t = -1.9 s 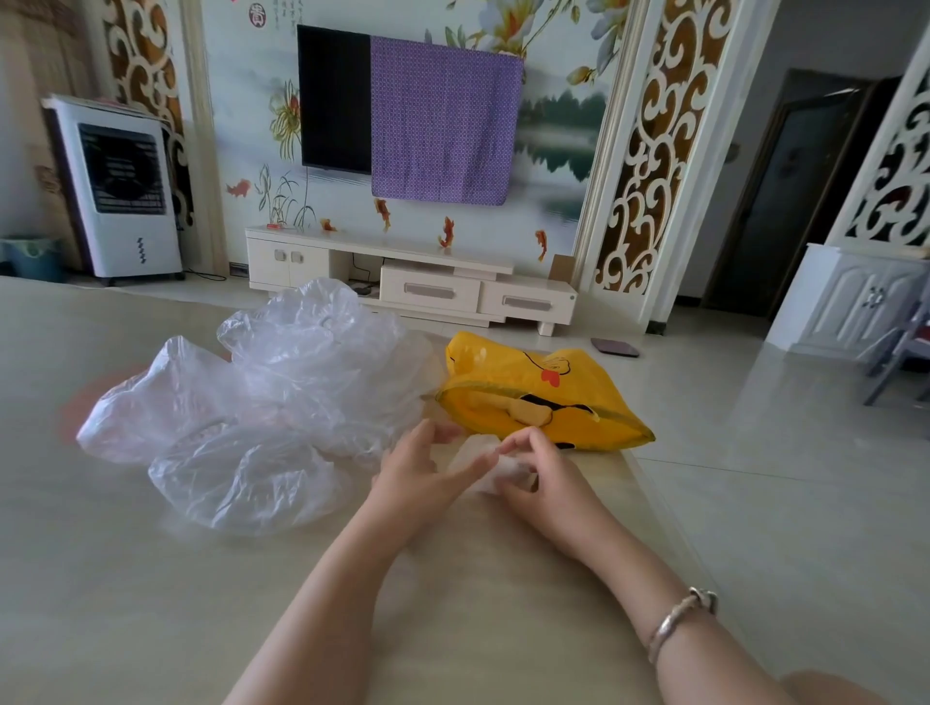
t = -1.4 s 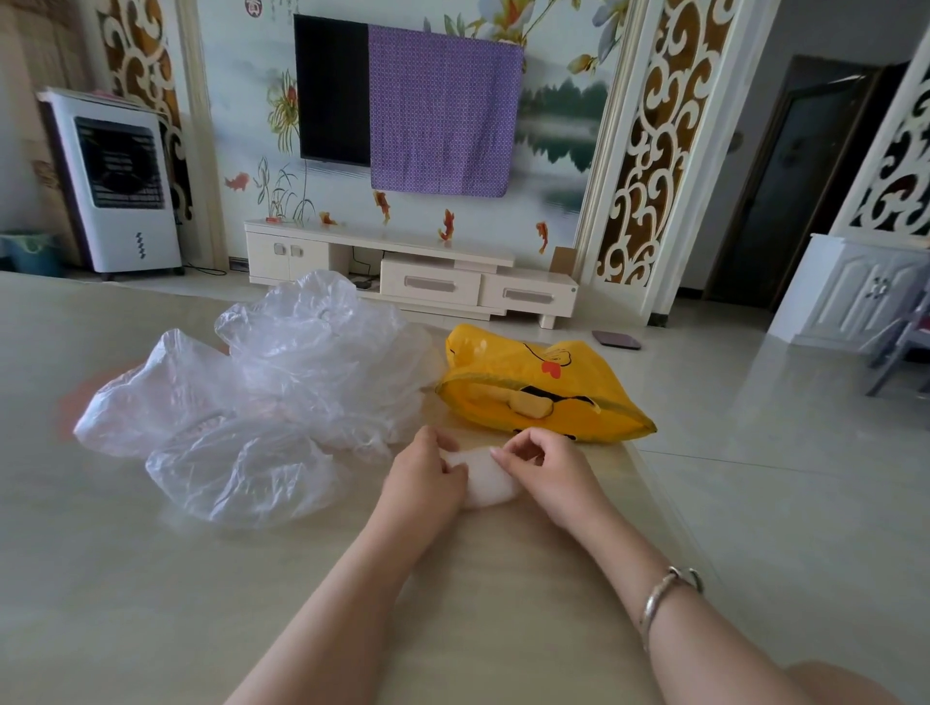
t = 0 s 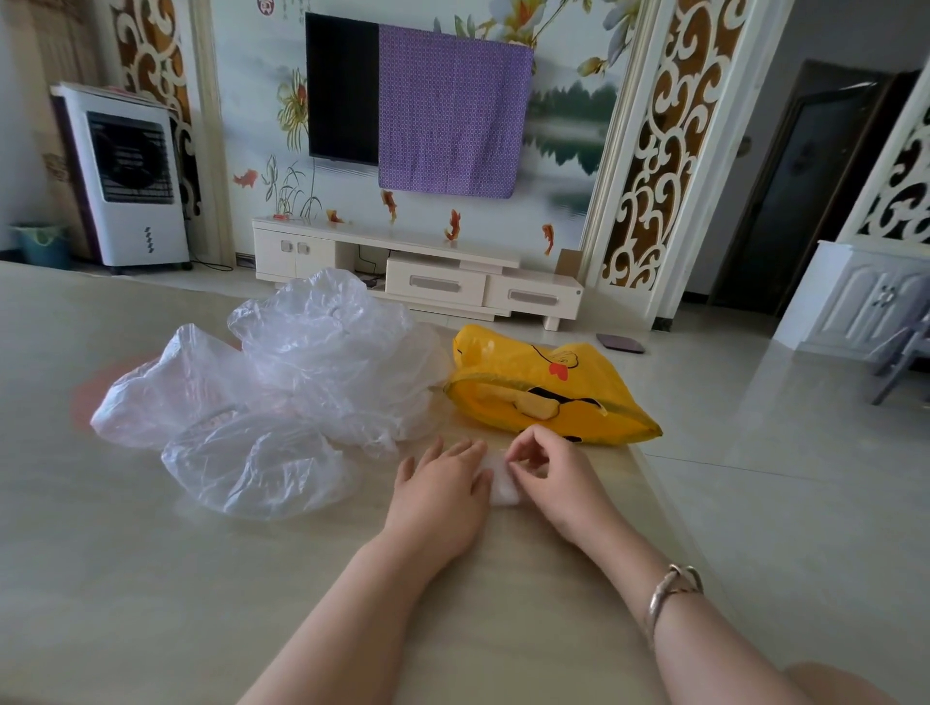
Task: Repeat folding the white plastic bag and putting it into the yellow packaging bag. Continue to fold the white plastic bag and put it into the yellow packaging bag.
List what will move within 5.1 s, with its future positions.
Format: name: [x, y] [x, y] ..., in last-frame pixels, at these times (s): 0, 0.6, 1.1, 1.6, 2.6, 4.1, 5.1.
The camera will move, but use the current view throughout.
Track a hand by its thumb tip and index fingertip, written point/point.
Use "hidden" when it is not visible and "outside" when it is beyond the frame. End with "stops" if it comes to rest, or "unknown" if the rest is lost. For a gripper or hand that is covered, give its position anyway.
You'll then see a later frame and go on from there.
white plastic bag: [500, 481] [504, 412] hidden hidden hidden hidden hidden
white plastic bag: hidden hidden hidden hidden hidden [512, 416] [500, 441]
left hand: [485, 462]/[486, 428] [425, 424]/[449, 399] [414, 418]/[418, 376] [394, 412]/[386, 379] [351, 367]/[346, 344] [470, 404]/[458, 415] [444, 397]/[459, 417]
right hand: [507, 461]/[508, 460] [526, 400]/[513, 392] [501, 408]/[511, 389] [488, 435]/[478, 423] [488, 430]/[471, 428] [561, 403]/[547, 407] [556, 422]/[545, 429]

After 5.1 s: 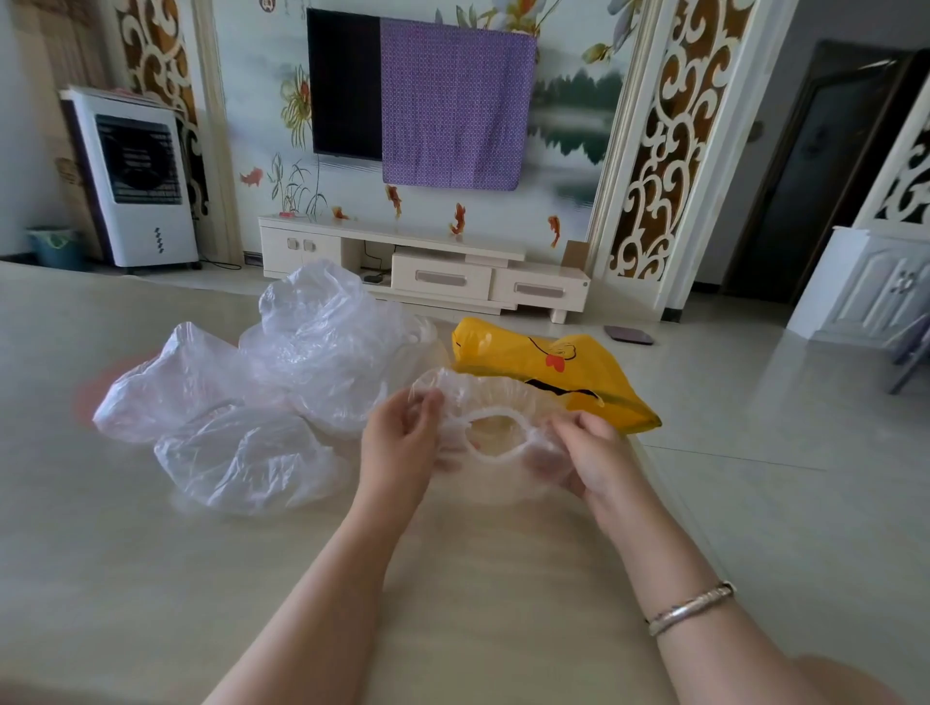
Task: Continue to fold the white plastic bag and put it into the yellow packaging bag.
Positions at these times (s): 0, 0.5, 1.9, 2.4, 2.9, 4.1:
white plastic bag: [494, 433] [506, 472] [510, 467] [499, 449] [489, 463] [501, 467]
left hand: [436, 390]/[451, 409] [441, 419]/[461, 390] [485, 462]/[480, 473] [447, 442]/[446, 450] [418, 433]/[421, 433] [511, 442]/[513, 426]
right hand: [551, 414]/[540, 421] [545, 418]/[566, 395] [511, 500]/[522, 467] [541, 438]/[531, 461] [532, 439]/[545, 443] [549, 399]/[525, 403]

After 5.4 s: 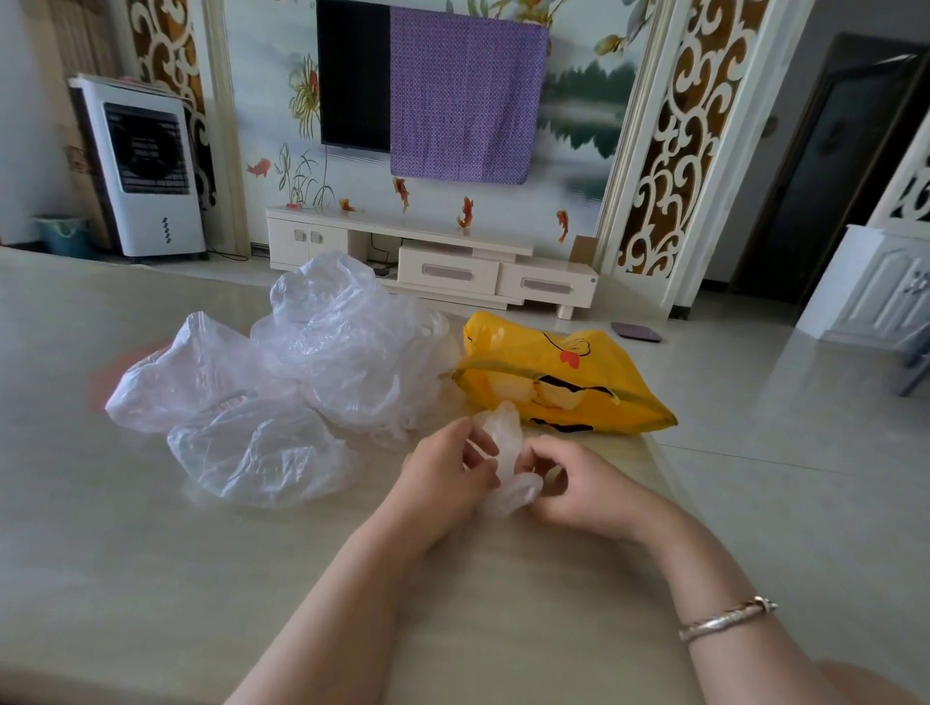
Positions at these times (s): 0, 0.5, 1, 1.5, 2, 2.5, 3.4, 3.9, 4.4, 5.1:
white plastic bag: [506, 465] [498, 450] [495, 450] [499, 446] [497, 457] [514, 455] [520, 444] [513, 395] hidden hidden
left hand: [491, 459]/[497, 452] [491, 460]/[473, 443] [483, 446]/[459, 426] [496, 479]/[496, 439] [476, 437]/[478, 440] [506, 431]/[512, 400] [501, 429]/[498, 400] [489, 381]/[486, 376] [470, 383]/[483, 391] [402, 378]/[412, 353]
right hand: [513, 494]/[515, 486] [505, 450]/[528, 445] [508, 494]/[494, 458] [512, 459]/[502, 455] [513, 434]/[523, 442] [516, 435]/[529, 433] [534, 433]/[540, 429] [537, 397]/[517, 390] [503, 373]/[503, 382] [507, 413]/[487, 409]

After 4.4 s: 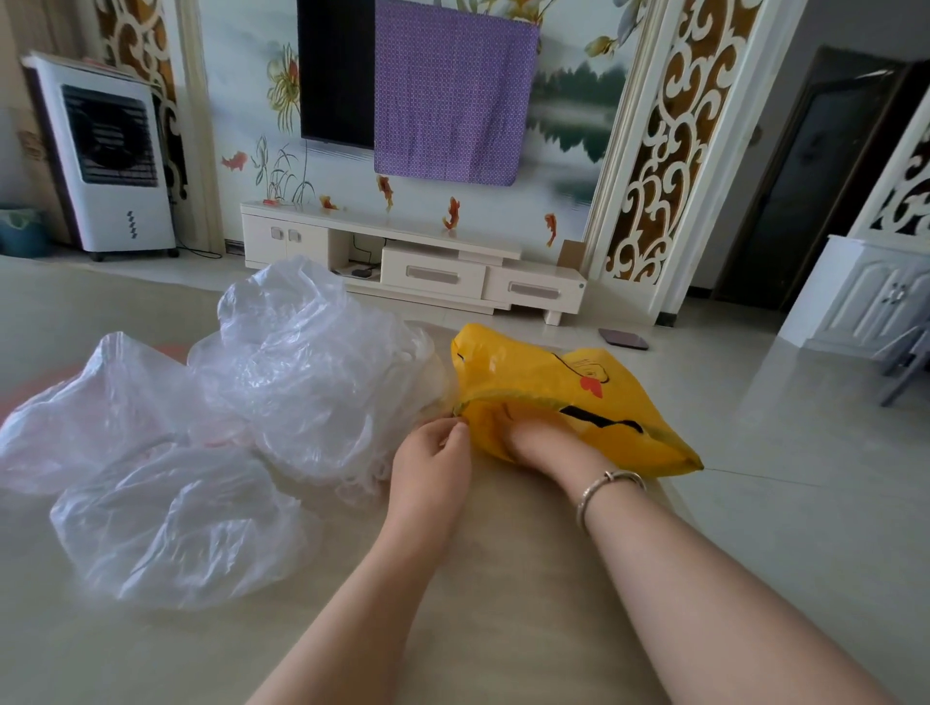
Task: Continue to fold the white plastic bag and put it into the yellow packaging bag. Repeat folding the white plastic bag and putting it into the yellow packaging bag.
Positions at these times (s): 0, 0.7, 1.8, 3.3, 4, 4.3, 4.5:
white plastic bag: hidden hidden [403, 401] [485, 475] [520, 542] [504, 534] [491, 522]
yellow packaging bag: [567, 401] [579, 418] stops
left hand: [458, 423]/[474, 434] [373, 426]/[386, 391] [431, 410]/[412, 396] [483, 475]/[490, 481] [463, 423]/[483, 442] [455, 451]/[457, 449] [437, 435]/[445, 440]
right hand: [495, 402]/[495, 411] [504, 462]/[479, 455] [490, 436]/[480, 423] [476, 482]/[469, 466] [544, 433]/[540, 453] [546, 440]/[519, 498] [553, 466]/[536, 494]

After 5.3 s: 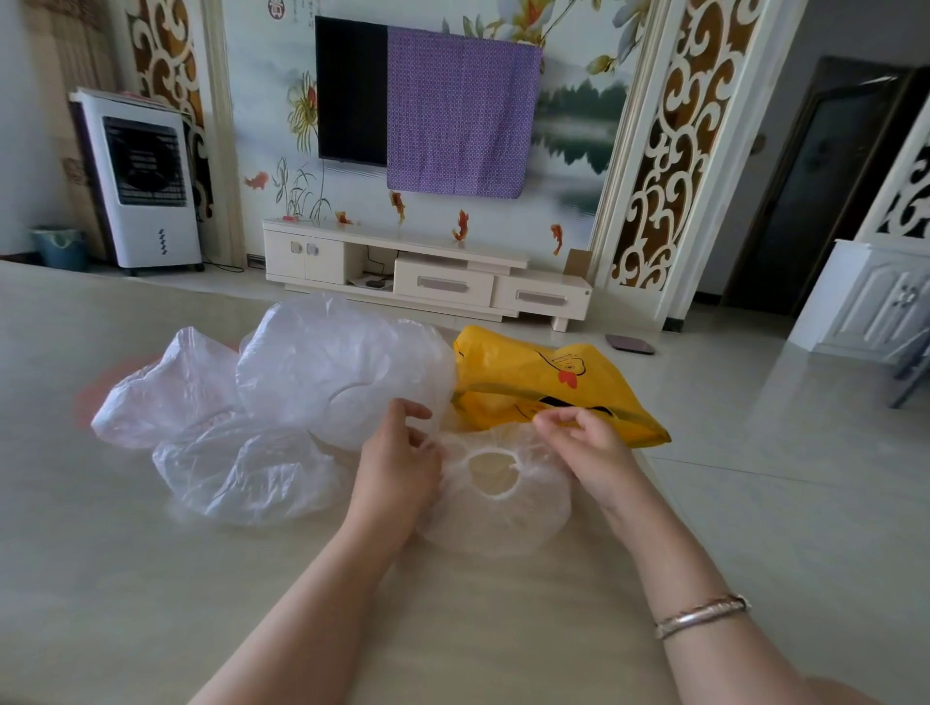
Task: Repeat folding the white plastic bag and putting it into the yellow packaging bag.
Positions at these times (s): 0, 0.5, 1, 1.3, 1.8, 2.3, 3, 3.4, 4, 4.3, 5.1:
white plastic bag: [494, 488] [487, 485] [487, 485] [491, 493] [495, 495] [489, 491] [475, 467] [473, 471] [498, 475] [490, 505] [474, 474]
left hand: [431, 445]/[430, 413] [400, 458]/[453, 432] [479, 491]/[469, 438] [492, 515]/[469, 446] [506, 505]/[480, 446] [499, 507]/[470, 475] [430, 438]/[424, 458] [421, 448]/[413, 441] [437, 413]/[446, 410] [518, 449]/[517, 442] [454, 452]/[440, 423]
right hand: [532, 415]/[537, 415] [539, 438]/[553, 413] [501, 488]/[498, 440] [508, 501]/[507, 448] [505, 521]/[507, 449] [515, 510]/[517, 503] [518, 442]/[518, 454] [511, 454]/[535, 446] [537, 419]/[555, 430] [522, 433]/[536, 429] [464, 512]/[460, 469]

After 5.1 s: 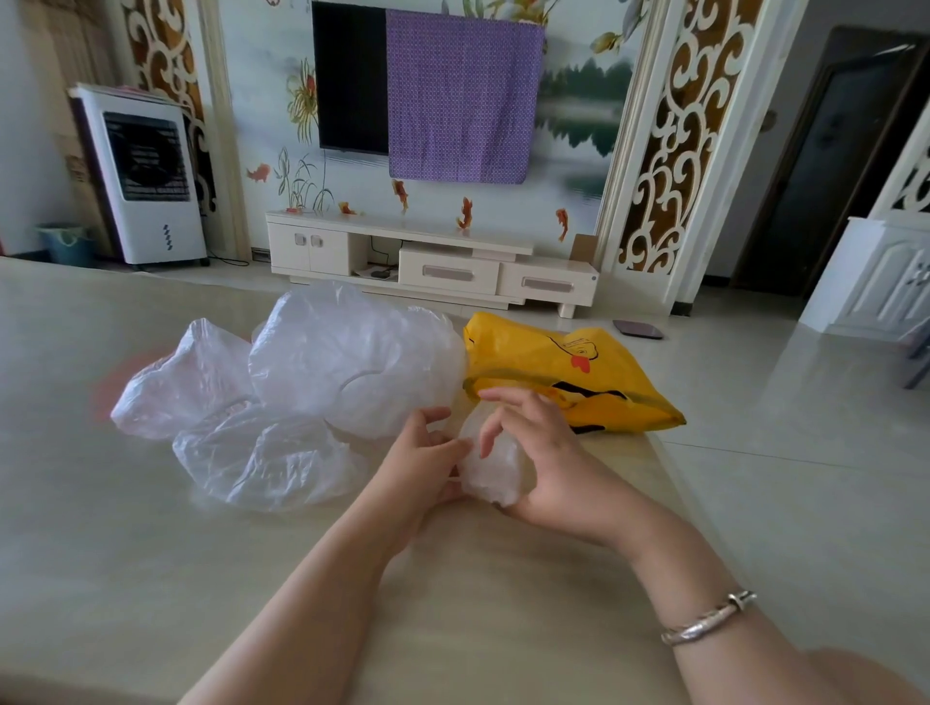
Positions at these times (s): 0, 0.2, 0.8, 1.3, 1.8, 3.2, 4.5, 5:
white plastic bag: [491, 458] [492, 443] [511, 452] [505, 447] [501, 445] [498, 453] hidden hidden
left hand: [470, 437]/[454, 408] [471, 451]/[446, 405] [503, 424]/[493, 447] [482, 456]/[472, 436] [479, 442]/[467, 422] [460, 429]/[463, 420] [457, 401]/[473, 395] [378, 390]/[372, 361]
right hand: [482, 496]/[478, 453] [494, 486]/[494, 477] [511, 454]/[518, 462] [518, 434]/[528, 424] [504, 478]/[493, 453] [509, 439]/[521, 434] [524, 413]/[521, 384] [526, 424]/[514, 424]

